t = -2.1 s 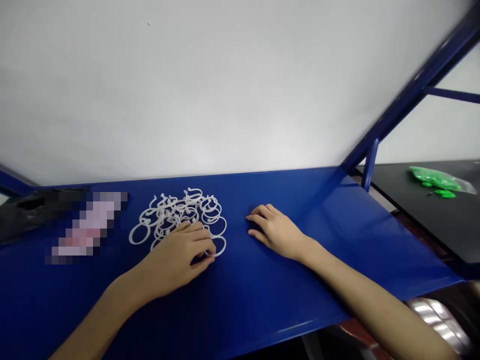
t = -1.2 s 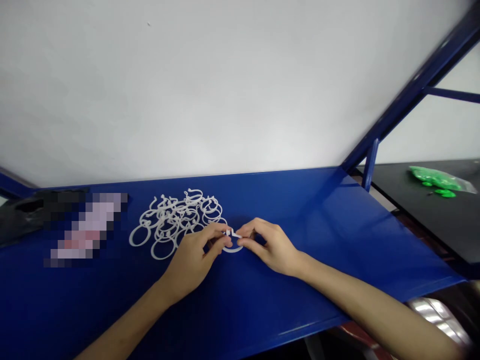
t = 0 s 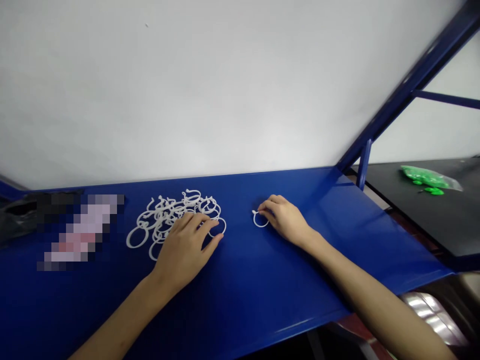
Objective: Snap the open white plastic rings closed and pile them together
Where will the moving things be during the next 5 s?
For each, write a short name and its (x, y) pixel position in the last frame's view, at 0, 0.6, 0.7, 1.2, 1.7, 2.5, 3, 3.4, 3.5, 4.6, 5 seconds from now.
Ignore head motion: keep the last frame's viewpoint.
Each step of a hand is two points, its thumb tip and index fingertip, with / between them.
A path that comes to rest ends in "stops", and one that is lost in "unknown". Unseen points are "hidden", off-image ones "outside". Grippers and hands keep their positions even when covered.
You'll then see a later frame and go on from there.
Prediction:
white plastic ring: (261, 219) (278, 208) stops
white plastic ring: (217, 227) (236, 237) (237, 238) (236, 239) (233, 248) (273, 204) stops
white plastic ring: hidden hidden hidden hidden hidden hidden (232, 229) (239, 232) (239, 234) (253, 218) (272, 200)
left hand: (220, 232)/(220, 223) (231, 246)/(234, 250) (231, 247)/(232, 253) (229, 235)/(228, 236) (226, 239)/(232, 247) (206, 221)/(207, 220) (227, 241)/(231, 240) (225, 241)/(230, 234) (222, 237)/(225, 229) (219, 230)/(220, 218) (213, 228)/(215, 228)
right hand: (261, 210)/(259, 212) (245, 232)/(242, 220) (241, 236)/(237, 229) (243, 236)/(243, 235) (243, 252)/(237, 255) (275, 199)/(274, 198) (241, 236)/(244, 232) (245, 231)/(240, 222) (245, 232)/(240, 223) (255, 211)/(249, 210) (275, 193)/(273, 193)

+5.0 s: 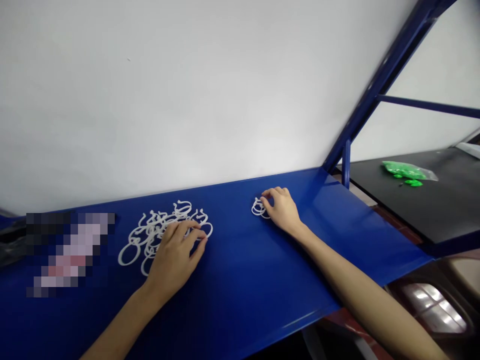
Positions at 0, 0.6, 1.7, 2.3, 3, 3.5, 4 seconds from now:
white plastic ring: (204, 229) (224, 247) (258, 205) (266, 204) (266, 204) hidden hidden
white plastic ring: hidden (215, 231) (215, 233) (223, 240) (222, 256) (262, 202) hidden
white plastic ring: hidden (198, 220) (198, 220) (198, 220) (198, 220) (198, 220) (204, 229)
left hand: (204, 238)/(206, 237) (222, 255)/(225, 253) (214, 243)/(216, 237) (221, 249)/(219, 246) (217, 249)/(222, 259) (200, 233)/(200, 223) (205, 236)/(206, 236)
right hand: (263, 198)/(262, 198) (228, 243)/(228, 241) (260, 199)/(257, 196) (234, 237)/(231, 227) (230, 257)/(225, 261) (263, 198)/(260, 197) (263, 200)/(259, 201)

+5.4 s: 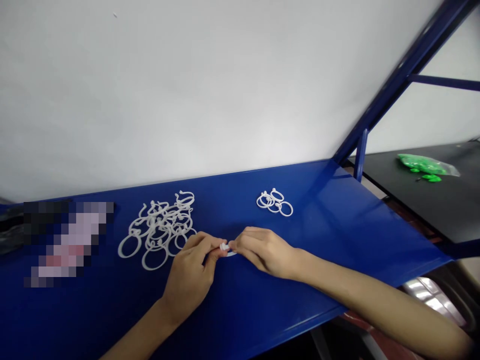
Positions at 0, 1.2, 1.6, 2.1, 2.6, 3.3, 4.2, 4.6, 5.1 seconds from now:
white plastic ring: (228, 250) (270, 192) (268, 191) (268, 191) (268, 191) (268, 191) hidden hidden hidden
white plastic ring: hidden (195, 218) (203, 218) (233, 233) (231, 251) (232, 240) (277, 197) hidden hidden
white plastic ring: (185, 198) (185, 198) (185, 198) (185, 198) (185, 198) (185, 198) (197, 200) (239, 229) (239, 244)
left hand: (221, 244)/(224, 250) (198, 222)/(199, 219) (203, 226)/(204, 224) (221, 238)/(219, 229) (225, 247)/(231, 254) (229, 242)/(233, 233) (200, 204)/(196, 207) (233, 243)/(241, 242) (231, 235)/(231, 236)
right hand: (238, 251)/(232, 255) (272, 184)/(270, 189) (245, 217)/(243, 218) (237, 231)/(237, 225) (237, 249)/(234, 254) (237, 239)/(234, 240) (275, 192)/(274, 195) (242, 228)/(239, 226) (239, 237)/(237, 240)

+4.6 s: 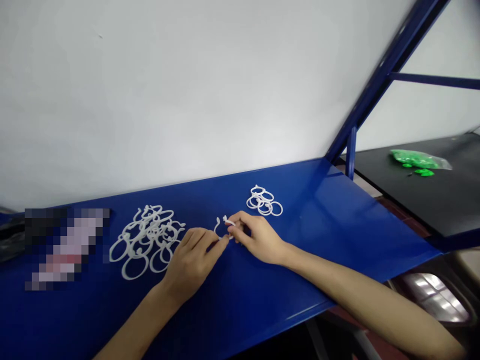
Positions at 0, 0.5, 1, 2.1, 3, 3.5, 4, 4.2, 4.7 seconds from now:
white plastic ring: (224, 229) (224, 244) (220, 248) (238, 199) stops
white plastic ring: hidden hidden hidden hidden (194, 234) (226, 240) (222, 249) (235, 219) (240, 198)
left hand: (221, 243)/(229, 242) (218, 235)/(220, 237) (212, 239)/(222, 245) (168, 225)/(177, 217) (188, 223)/(182, 234) (216, 242)/(224, 244) (216, 245)/(226, 253) (211, 231)/(213, 222) (184, 232)/(189, 226)
right hand: (229, 229)/(227, 226) (226, 237)/(224, 239) (225, 252)/(221, 253) (251, 198)/(250, 193) (224, 246)/(216, 229) (228, 235)/(229, 234) (230, 249)/(225, 252) (237, 214)/(232, 214) (253, 190)/(251, 187)

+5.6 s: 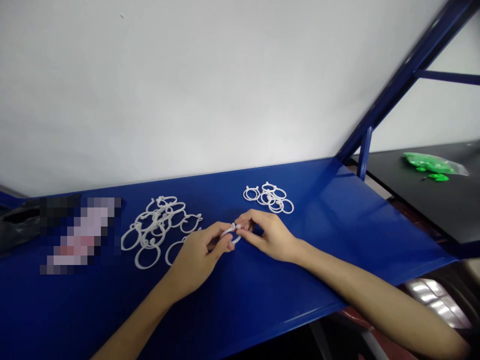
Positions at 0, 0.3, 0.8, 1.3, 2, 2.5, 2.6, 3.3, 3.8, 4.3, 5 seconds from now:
white plastic ring: (231, 234) (228, 233) (233, 242) (247, 213) (264, 194) (264, 193) (264, 193) (264, 193) hidden hidden hidden
white plastic ring: (191, 224) (191, 224) (191, 224) (191, 224) (191, 224) (196, 220) (210, 223) (232, 236) (276, 190) stops
left hand: (233, 233)/(237, 232) (225, 225)/(230, 224) (226, 234)/(233, 239) (209, 225)/(219, 217) (192, 218)/(196, 208) (193, 212)/(190, 212) (203, 216)/(197, 220) (230, 233)/(232, 233) (189, 219)/(200, 206) (185, 220)/(190, 216) (220, 228)/(224, 223)
right hand: (239, 232)/(238, 226) (237, 237)/(238, 230) (241, 245)/(235, 249) (251, 207)/(246, 207) (263, 192)/(259, 188) (243, 221)/(238, 218) (233, 236)/(230, 220) (241, 237)/(229, 234) (271, 184)/(266, 183) (280, 182)/(277, 182) (238, 236)/(235, 233)

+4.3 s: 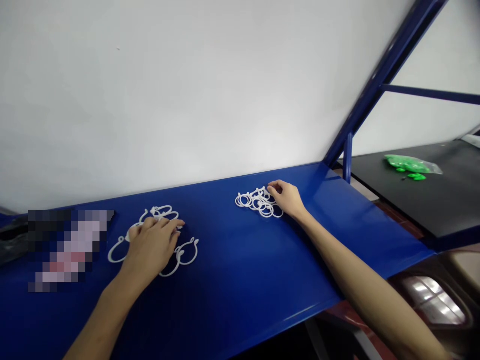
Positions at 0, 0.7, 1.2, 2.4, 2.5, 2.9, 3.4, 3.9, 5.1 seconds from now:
white plastic ring: hidden (217, 243) (223, 241) (253, 207) (252, 207) stops
white plastic ring: hidden (171, 211) (171, 211) (171, 211) (171, 211) (184, 215) (228, 235) (224, 243) (263, 199)
left hand: (178, 229)/(184, 225) (211, 235)/(216, 229) (217, 235)/(221, 235) (182, 222)/(177, 218) (183, 222)/(179, 218) (184, 218)/(183, 218) (219, 244)/(230, 244) (217, 236)/(220, 240) (181, 226)/(182, 225)
right hand: (270, 187)/(268, 187) (229, 242)/(226, 238) (228, 241)/(226, 241) (255, 200)/(252, 199) (254, 201)/(251, 200) (252, 202)/(249, 201) (231, 231)/(228, 225) (229, 240)/(234, 246) (261, 196)/(261, 194)

